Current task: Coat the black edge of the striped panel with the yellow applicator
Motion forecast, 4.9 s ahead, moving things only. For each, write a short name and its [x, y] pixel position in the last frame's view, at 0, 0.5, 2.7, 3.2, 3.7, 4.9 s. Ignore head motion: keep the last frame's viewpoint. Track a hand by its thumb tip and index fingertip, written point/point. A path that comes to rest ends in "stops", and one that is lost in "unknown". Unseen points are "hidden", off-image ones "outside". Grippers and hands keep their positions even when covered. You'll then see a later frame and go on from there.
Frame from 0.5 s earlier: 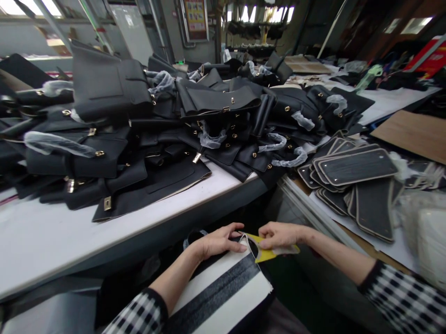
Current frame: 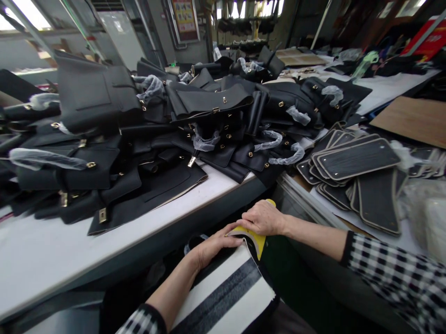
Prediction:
black bag with white striped bottom panel: [224, 297] [224, 295] hidden hidden hidden [215, 306]
yellow applicator with gray handle: [258, 234] [254, 235] [274, 226] [275, 231] [259, 256] [258, 239]
left hand: [241, 243]/[246, 226] [246, 251]/[246, 232] unknown
right hand: [237, 223]/[250, 225] [233, 226]/[245, 226] [245, 248]/[247, 243] [247, 243]/[255, 247] [244, 249]/[244, 246] [244, 239]/[240, 231]

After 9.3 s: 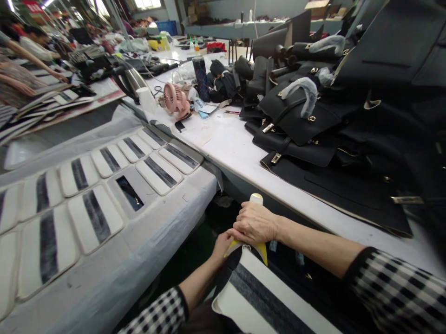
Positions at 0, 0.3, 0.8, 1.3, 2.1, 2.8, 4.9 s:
black bag with white striped bottom panel: hidden [269, 308] [270, 313] [271, 316] [281, 331] [295, 333] hidden
yellow applicator with gray handle: [254, 236] [256, 237] [256, 241] [257, 246] [269, 266] [275, 270] outside
right hand: [229, 234]/[244, 233] [230, 232]/[245, 233] [229, 234]/[245, 237] [232, 233]/[248, 240] [246, 239]/[259, 255] [256, 239]/[265, 255] [203, 316]/[194, 308]

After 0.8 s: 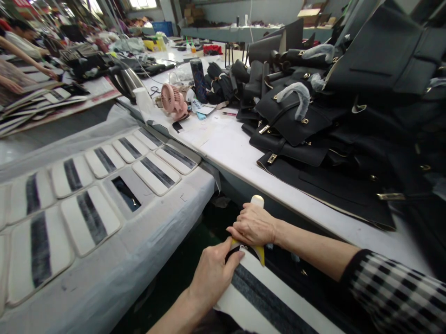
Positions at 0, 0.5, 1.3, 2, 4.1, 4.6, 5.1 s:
black bag with white striped bottom panel: [268, 302] [269, 306] [278, 318] [291, 319] hidden outside outside
yellow applicator with gray handle: [254, 237] [255, 241] [267, 260] [272, 264] [209, 331] [211, 333] [218, 330]
left hand: [243, 252]/[241, 253] [241, 250]/[239, 254] [241, 234]/[249, 244] [252, 241]/[254, 246] unknown
right hand: [228, 230]/[243, 233] [231, 230]/[246, 237] [245, 235]/[256, 250] [254, 235]/[263, 250] [204, 308]/[195, 303] [213, 307]/[197, 304] [216, 303]/[200, 305]

